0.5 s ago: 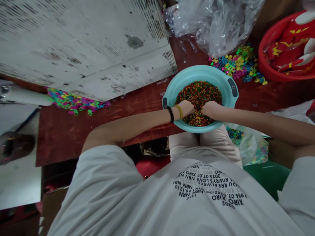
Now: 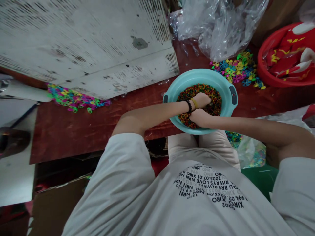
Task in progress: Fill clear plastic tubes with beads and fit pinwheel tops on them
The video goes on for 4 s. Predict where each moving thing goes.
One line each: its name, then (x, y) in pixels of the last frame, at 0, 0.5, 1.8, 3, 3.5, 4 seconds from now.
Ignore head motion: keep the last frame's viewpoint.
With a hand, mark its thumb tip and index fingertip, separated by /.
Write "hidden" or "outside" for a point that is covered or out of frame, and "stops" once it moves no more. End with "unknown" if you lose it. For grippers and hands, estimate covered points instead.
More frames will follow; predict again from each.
clear plastic bead tube: hidden (208, 87) (185, 80) (184, 77) stops
bunch of small clear plastic tubes: (197, 102) (193, 109) hidden (195, 98) hidden hidden
left hand: (205, 102)/(204, 105) (211, 91)/(213, 88) (184, 76)/(186, 72) (181, 72)/(184, 69) stops
right hand: (193, 118)/(192, 120) (190, 115)/(187, 114) (186, 109)/(183, 110) (196, 99)/(195, 100) (201, 117)/(202, 118) (185, 113)/(184, 111)

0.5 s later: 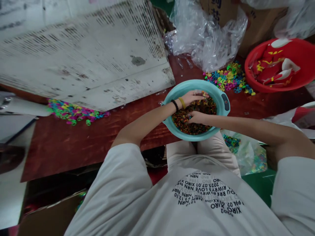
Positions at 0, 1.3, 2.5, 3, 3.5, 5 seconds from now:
clear plastic bead tube: (203, 96) (181, 90) (180, 88) (180, 88) (180, 88) (177, 87)
bunch of small clear plastic tubes: (190, 117) hidden (192, 106) hidden hidden (195, 99)
left hand: (206, 99)/(207, 97) (179, 87)/(181, 83) (177, 84)/(180, 81) (179, 84)/(179, 81) (179, 84)/(179, 82) (175, 82)/(176, 79)
right hand: (187, 122)/(184, 121) (183, 117)/(181, 118) (192, 107)/(192, 108) (199, 124)/(199, 125) (183, 120)/(182, 119) (195, 103)/(195, 103)

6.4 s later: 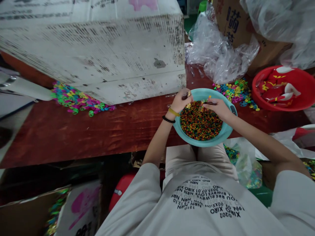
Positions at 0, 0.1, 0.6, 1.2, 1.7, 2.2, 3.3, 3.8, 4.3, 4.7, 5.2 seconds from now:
clear plastic bead tube: (189, 100) (191, 103) (187, 100) (149, 116) (151, 117) (147, 116) hidden hidden (151, 114) stops
bunch of small clear plastic tubes: (205, 103) (206, 102) (207, 103) (207, 106) (207, 107) (208, 100) (212, 99) (215, 97) stops
left hand: (195, 95)/(192, 95) (200, 102)/(196, 99) (186, 96)/(183, 95) (151, 113)/(149, 113) (151, 114)/(148, 114) (149, 114)/(147, 101) (200, 89)/(200, 88) unknown
right hand: (201, 105)/(205, 106) (202, 105)/(207, 106) (202, 106)/(202, 105) (202, 107)/(204, 106) (202, 107)/(204, 105) (202, 101)/(203, 102) (206, 97)/(208, 99) (209, 93)/(212, 98) (214, 94)/(214, 96) stops

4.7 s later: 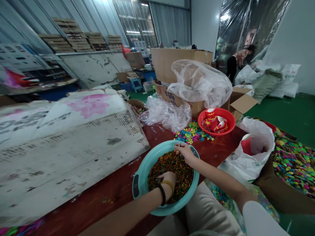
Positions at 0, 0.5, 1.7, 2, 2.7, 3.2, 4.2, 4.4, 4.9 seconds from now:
clear plastic bead tube: hidden hidden (179, 171) (174, 160) (153, 164) (166, 163) (97, 221) (103, 219) (101, 218)
bunch of small clear plastic tubes: (178, 148) (179, 147) (180, 148) (180, 148) (181, 152) (181, 151) (182, 156) stops
right hand: (174, 147)/(175, 147) (174, 146)/(177, 147) (177, 147)/(178, 147) (176, 147)/(178, 147) (175, 150)/(178, 149) (175, 150)/(178, 149) (179, 151)/(179, 149) stops

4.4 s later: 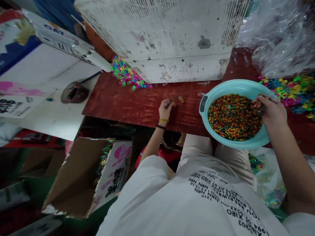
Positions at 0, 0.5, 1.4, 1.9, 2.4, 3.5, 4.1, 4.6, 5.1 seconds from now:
bunch of small clear plastic tubes: (258, 105) (257, 105) (252, 106) (248, 103) (244, 102) hidden (232, 116) (249, 100) (253, 101)
left hand: (172, 104)/(169, 101) (166, 103)/(163, 99) (239, 101)/(236, 98) (236, 97)/(234, 95) (234, 99)/(234, 97) (241, 115)/(244, 113) (254, 94)/(253, 97) (249, 91)/(246, 92) (223, 113)/(222, 115)
right hand: (257, 98)/(259, 95) (256, 98)/(259, 95) (247, 98)/(249, 98) (241, 104)/(243, 105) (246, 104)/(244, 108) (218, 123)/(214, 124) (229, 120)/(224, 120) (243, 103)/(243, 100) (251, 96)/(248, 96)

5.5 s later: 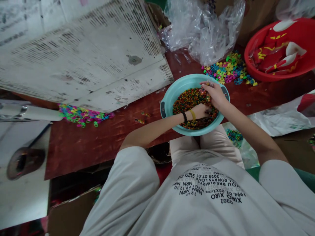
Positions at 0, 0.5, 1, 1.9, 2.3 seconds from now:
left hand: (208, 115)/(207, 116) (203, 108)/(204, 109) (199, 101)/(198, 100) (203, 113)/(203, 116) (205, 106)/(205, 103)
right hand: (199, 84)/(200, 84) (202, 80)/(202, 81) (204, 80)/(203, 80) (205, 77)/(205, 81) (206, 77)/(207, 81)

